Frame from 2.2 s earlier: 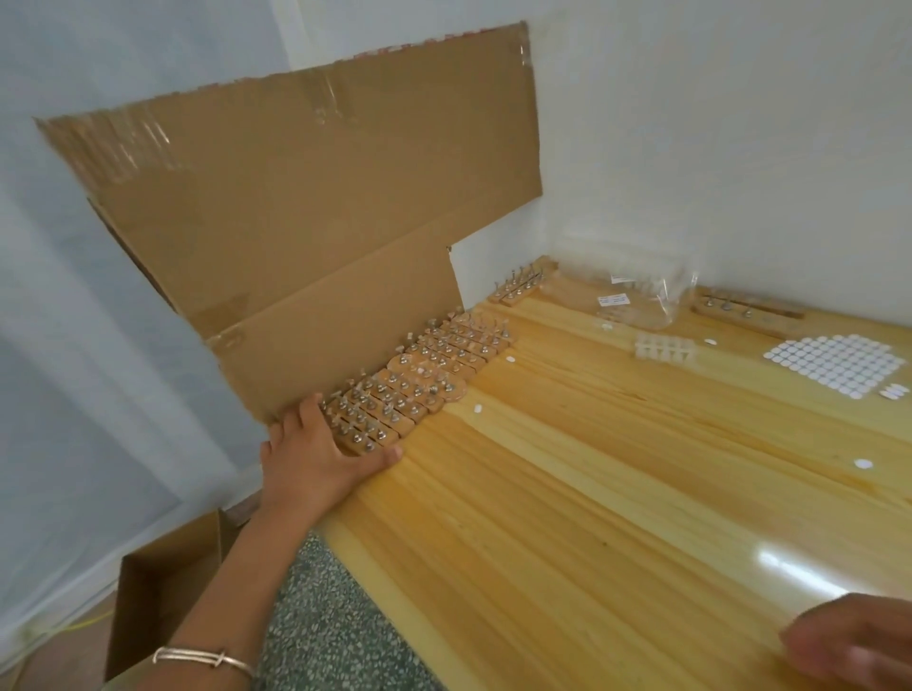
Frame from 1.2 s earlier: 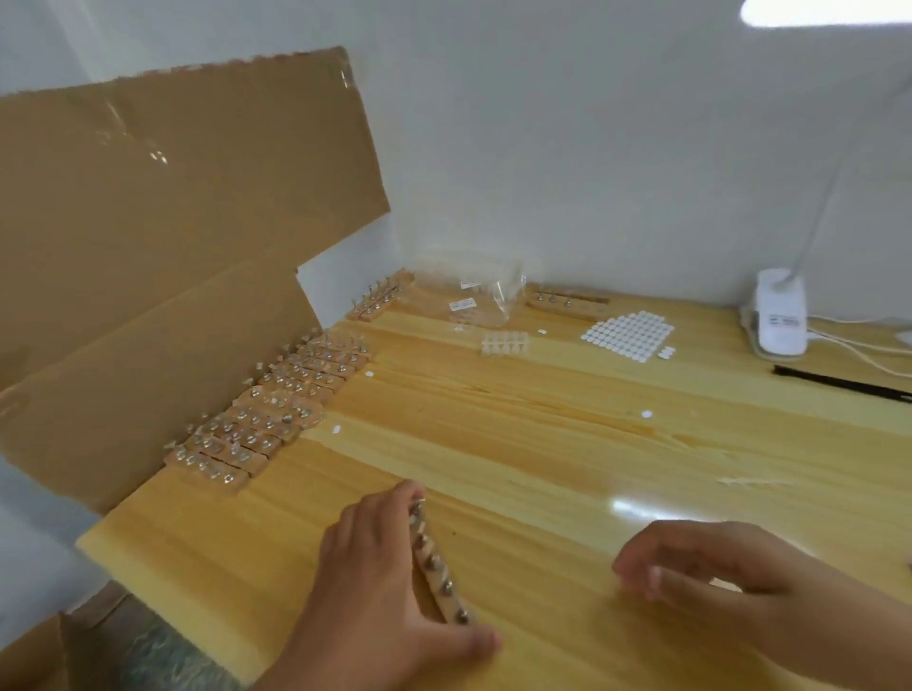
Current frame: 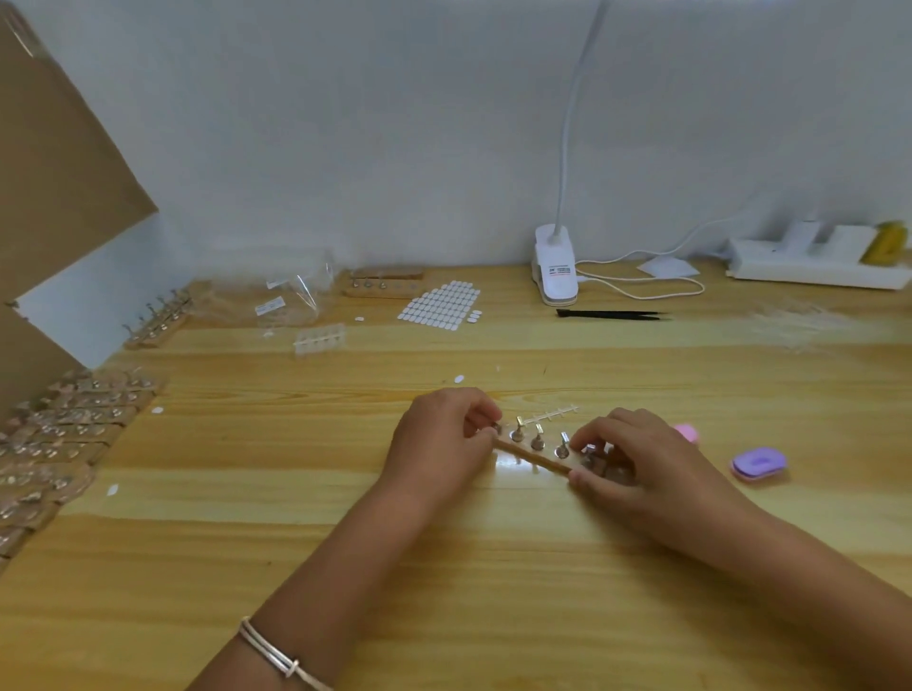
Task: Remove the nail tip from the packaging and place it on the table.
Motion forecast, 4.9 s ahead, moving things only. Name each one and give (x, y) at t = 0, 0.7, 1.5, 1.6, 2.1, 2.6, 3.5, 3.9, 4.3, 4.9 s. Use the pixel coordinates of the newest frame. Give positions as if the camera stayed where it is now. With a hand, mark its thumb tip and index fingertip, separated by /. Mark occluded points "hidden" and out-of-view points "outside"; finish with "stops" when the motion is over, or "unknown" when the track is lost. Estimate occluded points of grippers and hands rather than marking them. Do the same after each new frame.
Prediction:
wooden nail stand with five metal pegs: (542, 452) (541, 451) (543, 450) (546, 449) (543, 447) (543, 445) (542, 445) (517, 431) stops
strip of clear nail tips: (319, 339) (319, 339) (319, 339) (319, 339) (319, 339) (319, 339) (319, 339) (319, 339) (318, 339) (489, 320)
left hand: (488, 427)/(502, 417) (491, 391)/(498, 370) (492, 394)/(492, 416) (505, 446)/(504, 431) (493, 444)/(510, 442) (496, 434)/(511, 423) (511, 450)/(519, 433) (327, 357)/(323, 329) (317, 374)/(307, 339) (419, 429)/(421, 390)
right hand: (568, 472)/(566, 453) (574, 485)/(573, 459) (584, 477)/(575, 439) (590, 470)/(579, 427) (592, 483)/(577, 438) (592, 473)/(580, 448) (576, 446)/(570, 425) (396, 324)/(394, 319) (319, 353)/(316, 319) (499, 343)/(498, 321)

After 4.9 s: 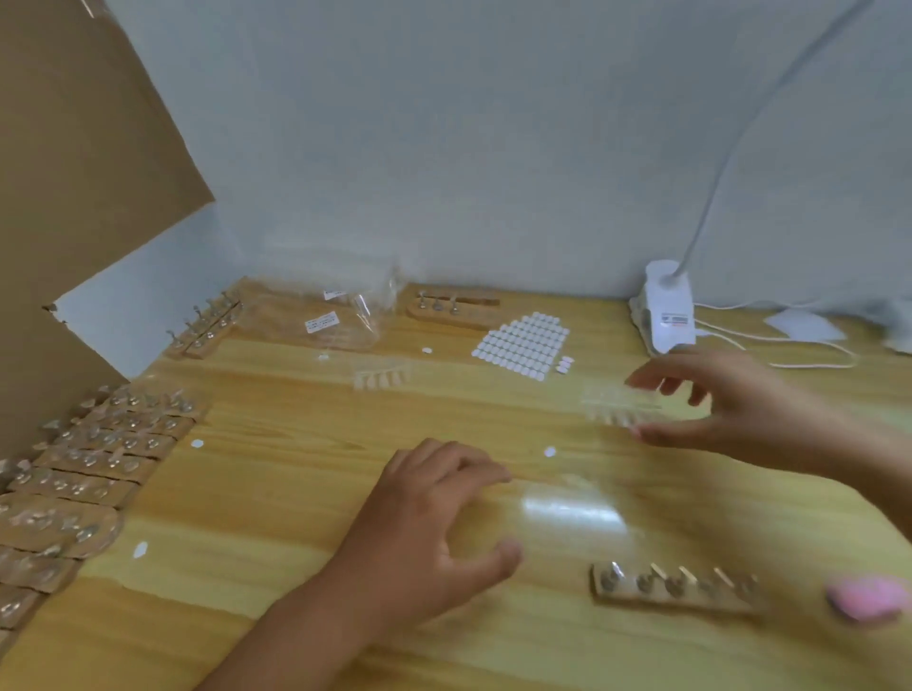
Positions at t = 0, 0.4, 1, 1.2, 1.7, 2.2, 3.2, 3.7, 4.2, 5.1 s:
wooden nail stand with five metal pegs: (677, 591) outside outside outside outside outside outside outside outside hidden
strip of clear nail tips: (620, 405) (849, 531) (847, 529) (798, 528) (783, 561) (783, 561) (741, 560) (743, 556) (744, 583) (720, 586)
empty white plastic sprue: (677, 529) (677, 529) (692, 530) (684, 546) (730, 517) hidden hidden hidden hidden hidden
clear nail tip: hidden hidden hidden hidden hidden hidden hidden hidden (791, 508) (685, 667)
left hand: (523, 547)/(518, 478) (681, 658)/(683, 626) (681, 522)/(678, 513) (679, 504)/(675, 505) (719, 510)/(704, 511) (699, 643)/(712, 623) outside/(734, 572) outside/(731, 562) outside/(725, 556) outside/(683, 680)
right hand: (632, 438)/(620, 396) (883, 597)/(835, 503) (834, 568)/(824, 496) (786, 549)/(785, 485) (745, 531)/(750, 524) outside/(906, 503) (756, 527)/(747, 517) (755, 518)/(774, 533) (794, 509)/(829, 530) outside

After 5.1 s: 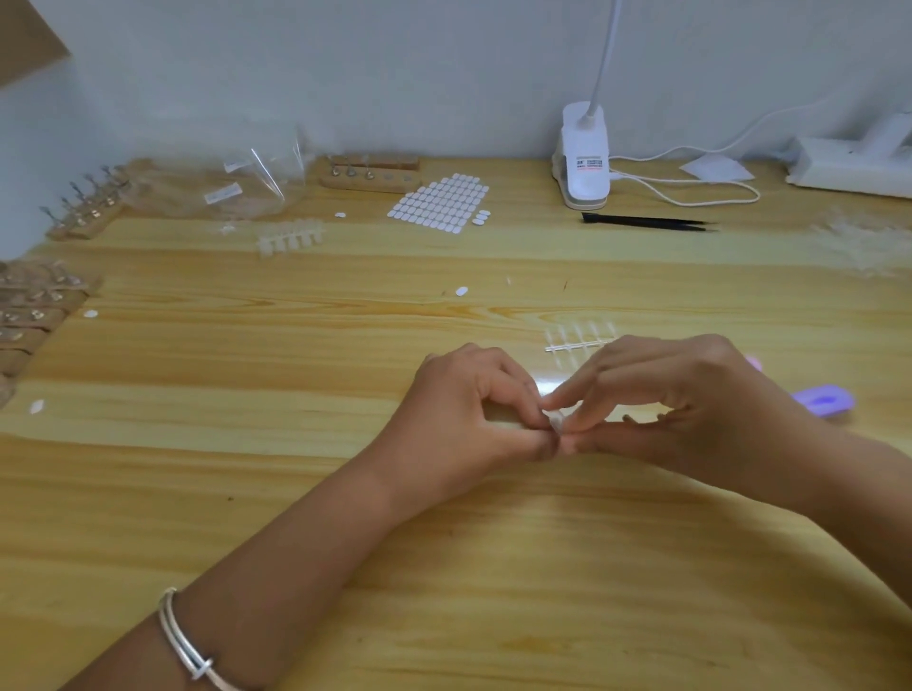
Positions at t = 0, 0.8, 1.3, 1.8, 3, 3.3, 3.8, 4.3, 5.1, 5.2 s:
strip of clear nail tips: (581, 345) (581, 345) (590, 353) (581, 358) (587, 362) (587, 362) (587, 362) (598, 362) (592, 370) (595, 370)
left hand: (574, 449)/(555, 437) (572, 441)/(559, 426) (592, 457)/(593, 350) (593, 454)/(591, 358) (617, 434)/(601, 423) (619, 435)/(603, 423) (611, 434)/(604, 421) (614, 437)/(588, 361) (609, 435)/(584, 371) (610, 435)/(585, 374)
right hand: (567, 449)/(563, 433) (595, 364)/(590, 363) (596, 378)/(591, 358) (589, 351)/(595, 350) (610, 444)/(616, 427) (607, 443)/(615, 440) (598, 447)/(610, 444) (588, 399)/(577, 355) (588, 357)/(591, 352) (605, 347)/(617, 343)

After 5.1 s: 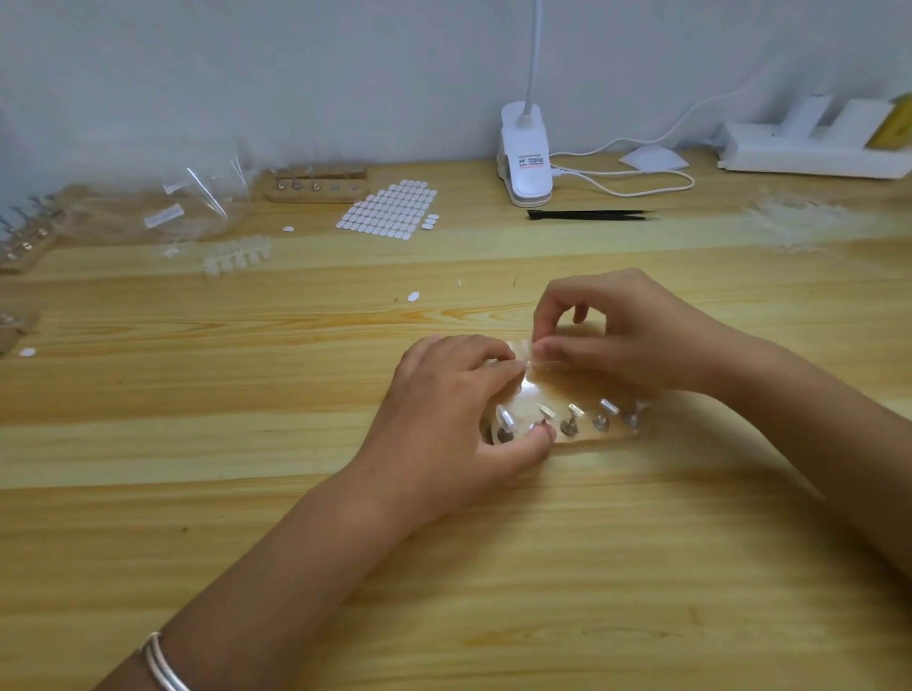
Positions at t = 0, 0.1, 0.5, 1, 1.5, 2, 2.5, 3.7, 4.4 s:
clear nail tip: (533, 349) (544, 337) (580, 397) (574, 408) stops
clear nail tip: hidden hidden hidden hidden hidden hidden hidden (535, 334) (608, 404)
left hand: (557, 425)/(533, 365) (558, 425)/(534, 368) (557, 426)/(529, 381) (560, 425)/(536, 370) (558, 426)/(536, 374) (558, 429)/(536, 371) (555, 433)/(517, 332) (559, 430)/(518, 371) (559, 431)/(518, 365)
right hand: (536, 351)/(539, 346) (550, 340)/(560, 336) (586, 402)/(597, 399) (578, 434)/(577, 407) (587, 424)/(582, 415) (581, 426)/(572, 417) (558, 321)/(550, 319) (540, 341)/(556, 337) (619, 428)/(600, 390)

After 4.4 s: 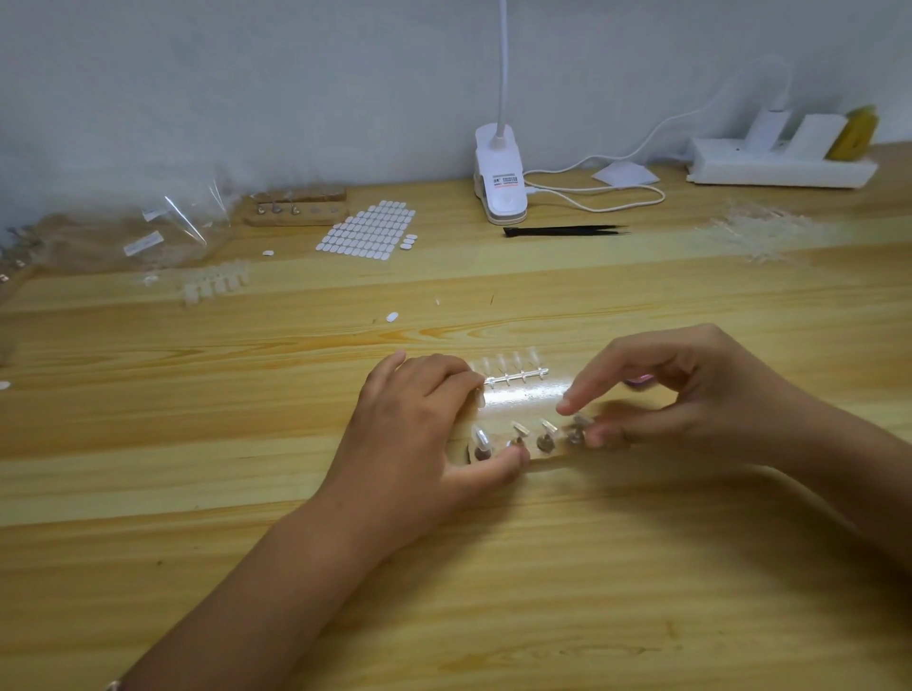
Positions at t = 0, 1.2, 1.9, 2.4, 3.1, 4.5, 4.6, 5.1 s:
strip of clear nail tips: (513, 376) (497, 374) (492, 379) (516, 381) stops
clear nail tip: hidden hidden (483, 387) (560, 347) (606, 419) (612, 418) (612, 417) hidden
right hand: (591, 443)/(573, 406) (468, 408)/(465, 367) (480, 394)/(480, 382) (565, 359)/(580, 347) (607, 423)/(614, 412) (612, 425)/(622, 426) (615, 426)/(621, 425) (591, 427)/(573, 402)

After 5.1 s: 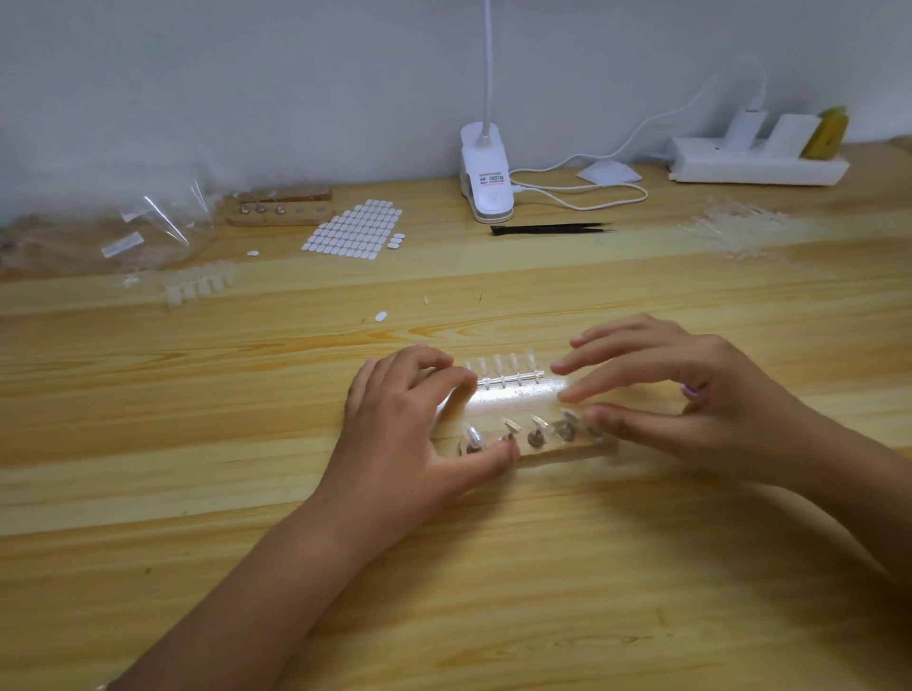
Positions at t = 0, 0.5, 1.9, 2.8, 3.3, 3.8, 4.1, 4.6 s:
strip of clear nail tips: (509, 378) (508, 377) (498, 383) (502, 381) (497, 383) (492, 382) (492, 383) (476, 377)
left hand: (522, 444)/(484, 375) (522, 444)/(484, 375) (517, 443)/(486, 373) (520, 442)/(486, 377) (519, 440)/(486, 375) (508, 439)/(484, 379) (507, 442)/(482, 379) (485, 444)/(480, 376)
right hand: (581, 421)/(562, 396) (565, 427)/(564, 420) (546, 447)/(517, 411) (544, 434)/(550, 432) (521, 434)/(526, 410) (511, 430)/(525, 431) (492, 427)/(513, 431) (457, 437)/(480, 429)

